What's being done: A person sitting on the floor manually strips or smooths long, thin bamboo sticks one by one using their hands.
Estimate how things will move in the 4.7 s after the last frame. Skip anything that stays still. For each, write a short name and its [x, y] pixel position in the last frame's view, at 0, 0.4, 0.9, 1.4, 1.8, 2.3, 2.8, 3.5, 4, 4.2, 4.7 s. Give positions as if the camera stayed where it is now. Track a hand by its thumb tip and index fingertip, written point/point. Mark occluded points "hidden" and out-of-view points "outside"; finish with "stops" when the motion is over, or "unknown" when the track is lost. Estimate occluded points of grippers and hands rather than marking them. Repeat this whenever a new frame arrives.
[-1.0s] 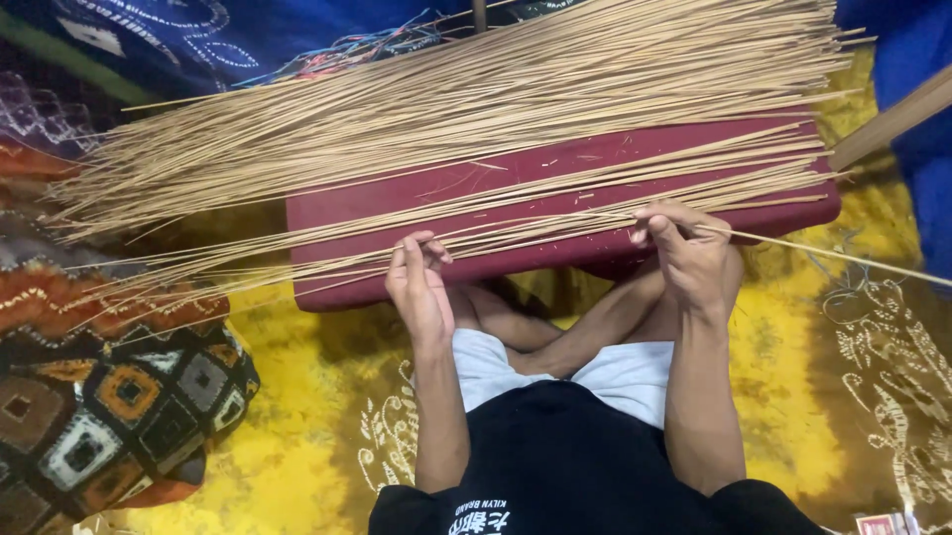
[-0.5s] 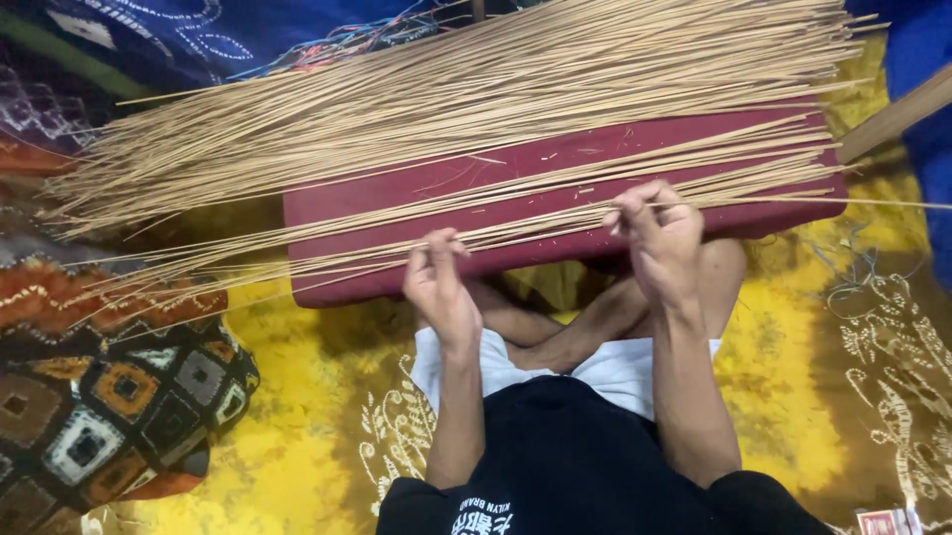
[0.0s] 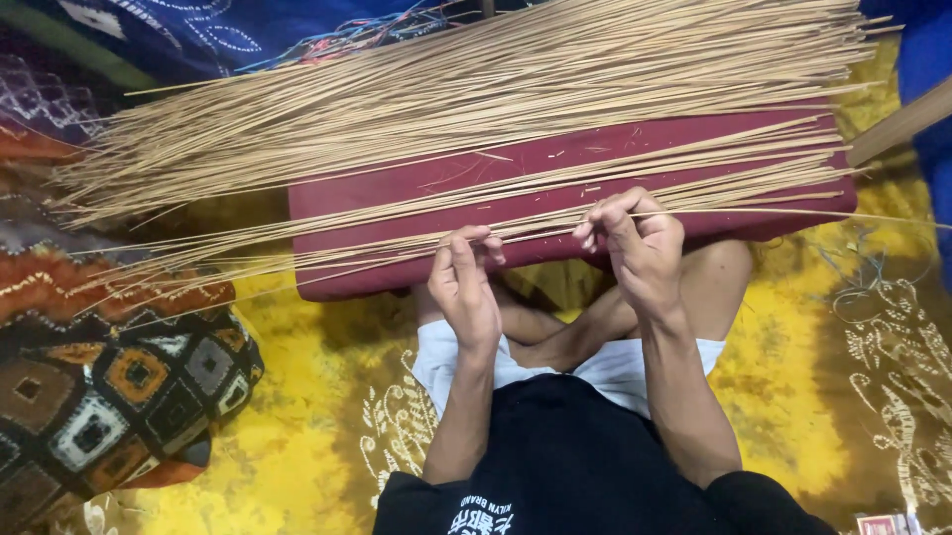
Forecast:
long thin bamboo stick: [558, 230] [547, 229] [542, 219] [538, 222] [537, 223] [540, 228] [543, 230] [553, 231] [557, 229] [556, 229] [562, 238]
left hand: [456, 237]/[487, 231] [456, 233]/[469, 228] [456, 226]/[465, 228] [455, 227]/[464, 229] [455, 231]/[442, 208] [443, 228]/[463, 245] [450, 235]/[462, 263] [468, 222]/[488, 234] [484, 231]/[496, 238] [479, 232]/[501, 250] [514, 238]/[521, 244]
right hand: [610, 207]/[597, 220] [661, 199]/[644, 212] [724, 180]/[711, 186] [698, 186]/[680, 199] [687, 183]/[670, 197] [673, 188]/[657, 203] [660, 203]/[646, 216] [652, 208]/[635, 220] [648, 211]/[632, 223] [653, 211]/[636, 224] [630, 223]/[616, 233]

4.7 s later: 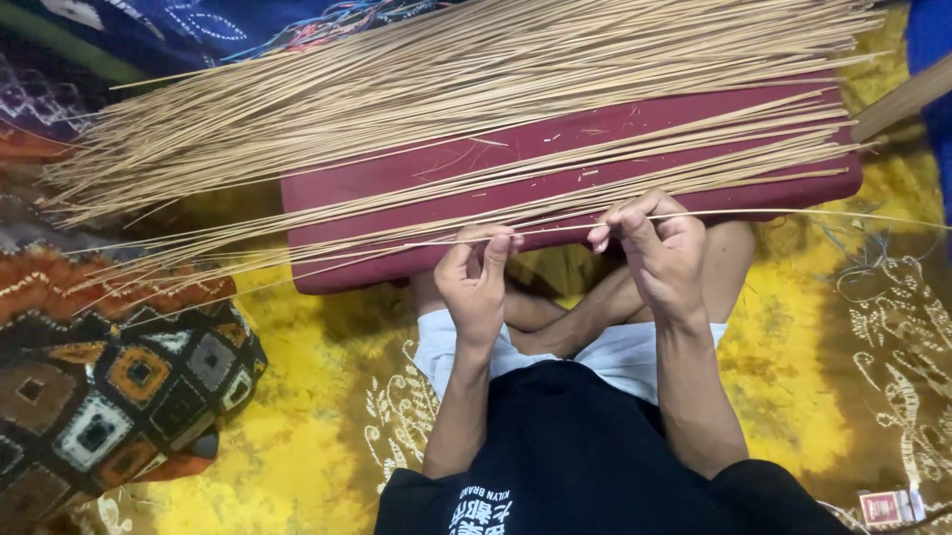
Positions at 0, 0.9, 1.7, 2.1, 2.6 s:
right hand: [630, 212]/[616, 223] [560, 239]/[556, 237] [574, 229]/[574, 230] [551, 239]/[546, 238] [569, 237]/[568, 233]

